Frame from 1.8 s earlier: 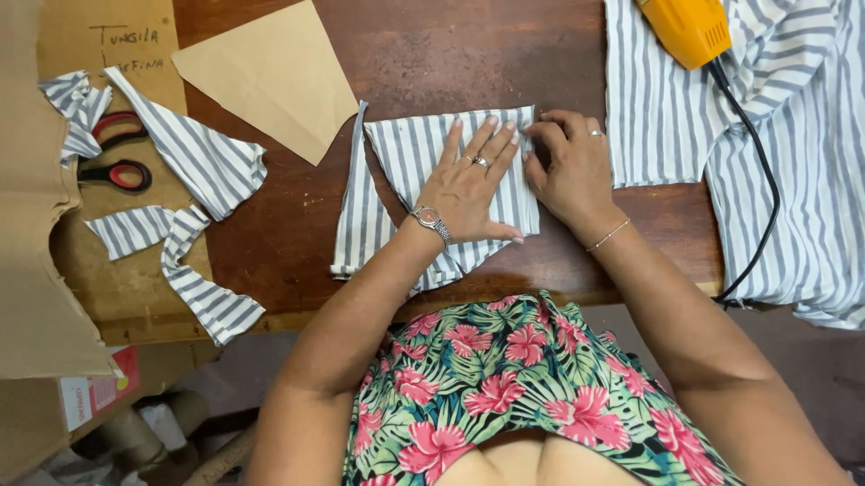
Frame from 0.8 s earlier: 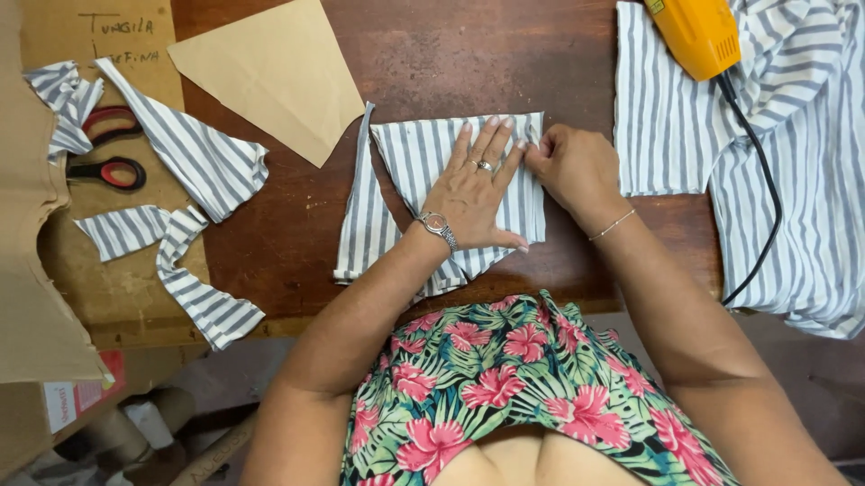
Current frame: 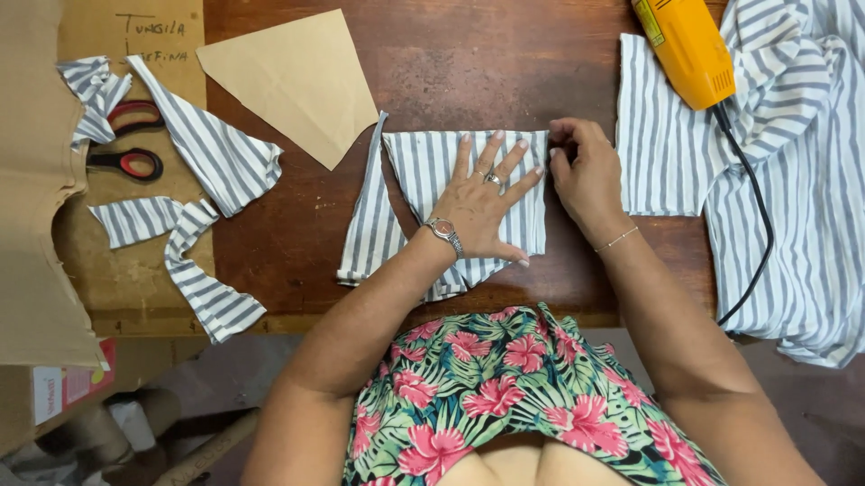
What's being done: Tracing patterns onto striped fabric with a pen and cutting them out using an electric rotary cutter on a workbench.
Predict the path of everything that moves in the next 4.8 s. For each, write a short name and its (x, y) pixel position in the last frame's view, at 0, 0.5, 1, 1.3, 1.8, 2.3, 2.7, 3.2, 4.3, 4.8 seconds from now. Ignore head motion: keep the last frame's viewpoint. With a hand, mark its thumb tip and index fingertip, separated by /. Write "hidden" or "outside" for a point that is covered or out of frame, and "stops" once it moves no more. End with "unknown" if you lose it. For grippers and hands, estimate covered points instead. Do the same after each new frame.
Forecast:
cut striped fabric panel: (466, 192) (466, 192) (518, 202) (493, 181) (452, 104) (457, 114) (457, 114) (457, 114) (471, 118) (460, 116)
blue pen: hidden hidden outside outside outside outside outside (466, 82) (547, 72) (463, 87)
left hand: (532, 264)/(537, 168) (534, 258)/(537, 172) (433, 310)/(424, 274) (440, 298)/(425, 259) (447, 292)/(429, 254) (490, 213)/(483, 178) (478, 200)/(460, 166) (474, 165)/(431, 97) (458, 98)/(465, 96) (459, 166)/(455, 171)
right hand: (555, 153)/(551, 132) (539, 217)/(557, 192) (570, 182)/(582, 163) (532, 152)/(538, 83) (520, 133)/(532, 55) outside outside (482, 99)/(477, 91) (577, 88)/(570, 67) (489, 97)/(481, 90)

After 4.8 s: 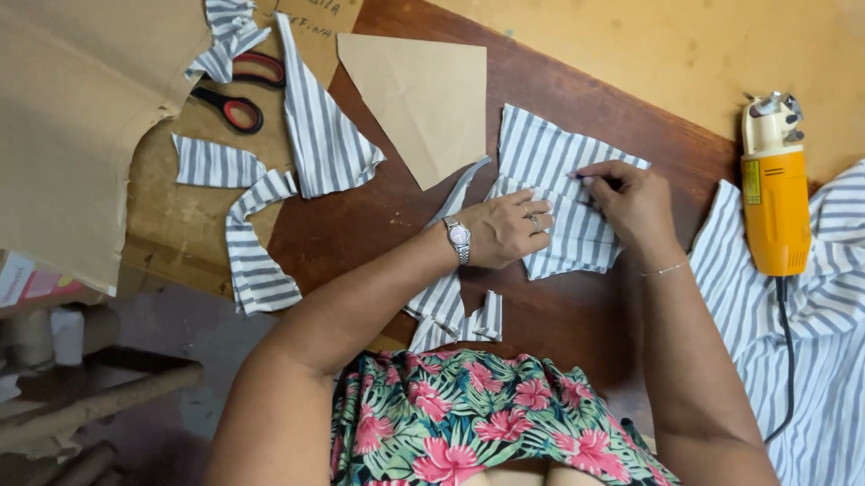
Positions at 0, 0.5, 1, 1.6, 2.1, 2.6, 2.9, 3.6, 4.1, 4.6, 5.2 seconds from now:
cut striped fabric panel: (568, 196) (572, 194) (575, 210) (634, 40) hidden hidden hidden hidden hidden hidden hidden
curved striped fabric offcut: (441, 308) (441, 308) (441, 308) (441, 308) (441, 308) (461, 343) (197, 198) (190, 97) (245, 63) hidden hidden
triangular striped fabric scrap: (323, 138) (323, 138) (323, 138) (323, 138) (323, 138) (323, 138) (323, 138) (323, 138) (310, 137) (255, 234) hidden
small crumpled striped fabric scrap: (230, 35) (230, 35) (230, 35) (230, 35) (230, 35) (230, 35) (230, 35) (230, 35) outside (189, 143) hidden
blue pen: (584, 173) (635, 209) (646, 250) (630, 248) (634, 249) (602, 244) (583, 246) (555, 117) stops
left hand: (541, 236)/(535, 238) (538, 232)/(535, 235) (569, 170)/(564, 127) outside (478, 151)/(461, 113) (440, 310)/(437, 310) (271, 232)/(243, 210) (226, 85)/(205, 75) (247, 5)/outside (179, 144)/(171, 125) (390, 428)/(421, 351)
right hand: (588, 183)/(583, 174) (631, 216)/(626, 204) (648, 262)/(655, 247) (634, 258)/(638, 245) (643, 260)/(641, 249) (603, 266)/(600, 251) (583, 275)/(581, 253) (474, 140)/(473, 119) (310, 196)/(314, 184) (259, 258)/(254, 236) (439, 391)/(460, 354)

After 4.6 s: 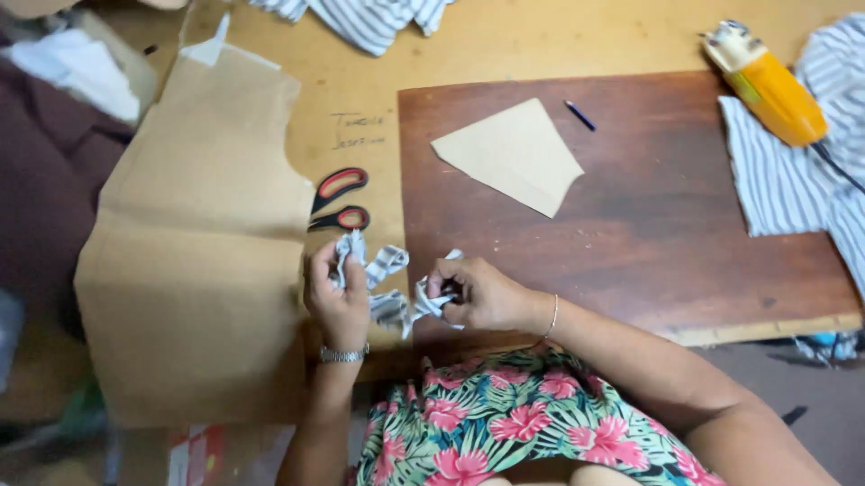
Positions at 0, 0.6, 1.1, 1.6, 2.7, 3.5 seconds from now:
small brown paper pattern: (516, 155) (516, 155) (516, 155) (516, 155) (498, 158) (507, 145)
large brown paper pattern: (196, 250) (196, 250) (196, 250) (196, 250) (261, 239) (249, 266)
left hand: (352, 255)/(343, 244) (660, 356)/(631, 301) (551, 353)/(548, 334) (504, 422)/(494, 411) (151, 179)/(118, 163) (160, 143)/(145, 153)
right hand: (441, 314)/(432, 297) (642, 342)/(648, 299) outside (796, 223)/(803, 216) (511, 173)/(543, 164) (530, 163)/(552, 152)

